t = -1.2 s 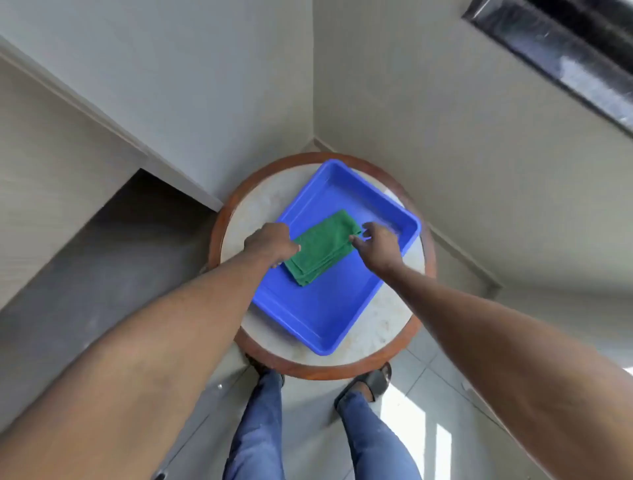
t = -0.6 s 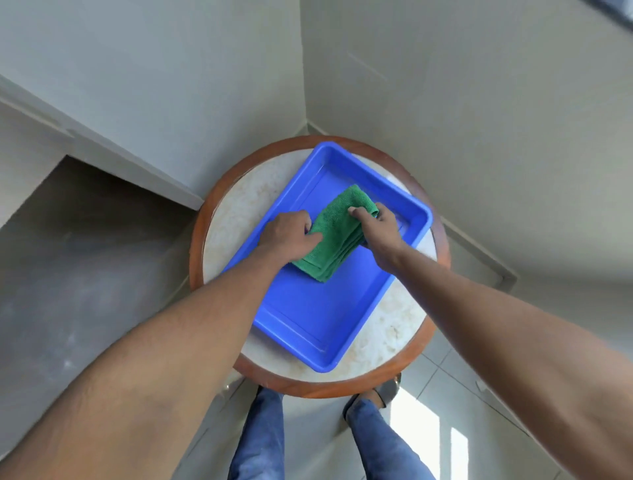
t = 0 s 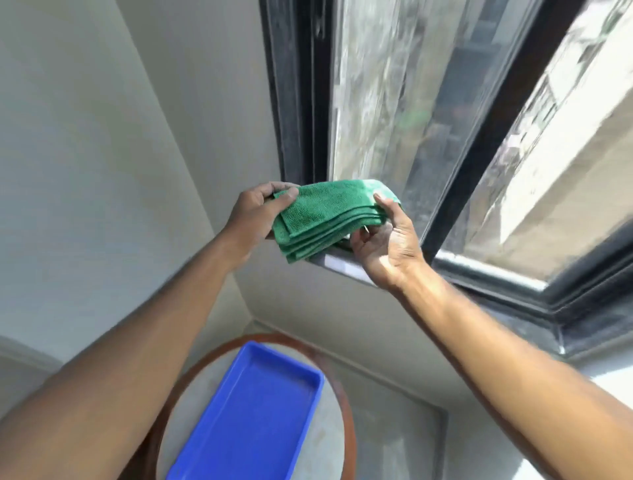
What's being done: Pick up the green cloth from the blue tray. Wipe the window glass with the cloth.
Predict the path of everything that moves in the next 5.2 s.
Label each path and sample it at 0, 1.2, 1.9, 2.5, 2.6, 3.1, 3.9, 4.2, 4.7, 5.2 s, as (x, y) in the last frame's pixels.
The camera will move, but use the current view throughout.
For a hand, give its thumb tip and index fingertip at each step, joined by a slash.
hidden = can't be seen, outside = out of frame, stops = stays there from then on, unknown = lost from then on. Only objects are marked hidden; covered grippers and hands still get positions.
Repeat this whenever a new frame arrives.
folded green cloth: (329, 215) outside outside outside outside outside outside outside outside outside
left hand: (295, 193)/(301, 193) outside outside outside outside outside outside outside outside outside
right hand: (371, 198)/(363, 198) outside (409, 1)/outside outside (406, 34)/outside outside (510, 7)/outside outside outside (620, 43)/outside

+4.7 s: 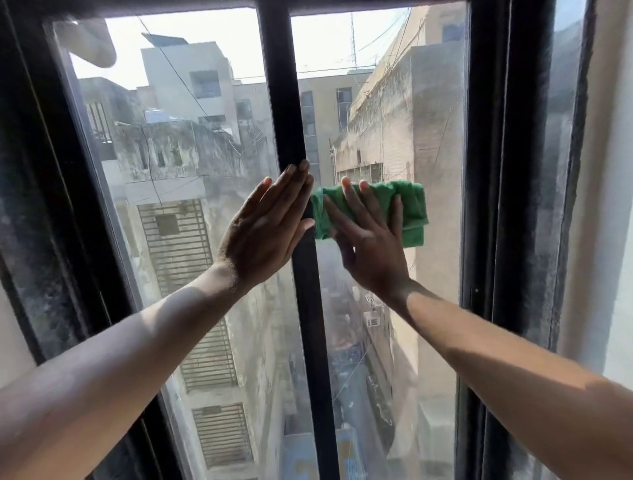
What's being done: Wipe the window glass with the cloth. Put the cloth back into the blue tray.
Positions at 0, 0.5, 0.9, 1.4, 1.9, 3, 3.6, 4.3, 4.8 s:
folded green cloth: (369, 213) (388, 315) (380, 271) (392, 195) (394, 157) (410, 264) (333, 244) outside outside
left hand: (303, 210)/(300, 170) (297, 208)/(301, 168) (300, 208)/(301, 166) (299, 208)/(303, 165) (302, 211)/(301, 167) (311, 204)/(304, 170) (279, 205)/(263, 243) outside outside
right hand: (338, 213)/(331, 181) (362, 336)/(352, 300) (349, 288)/(353, 250) (355, 221)/(370, 186) (358, 169)/(376, 128) (405, 251)/(398, 237) (389, 194)/(316, 203) outside outside

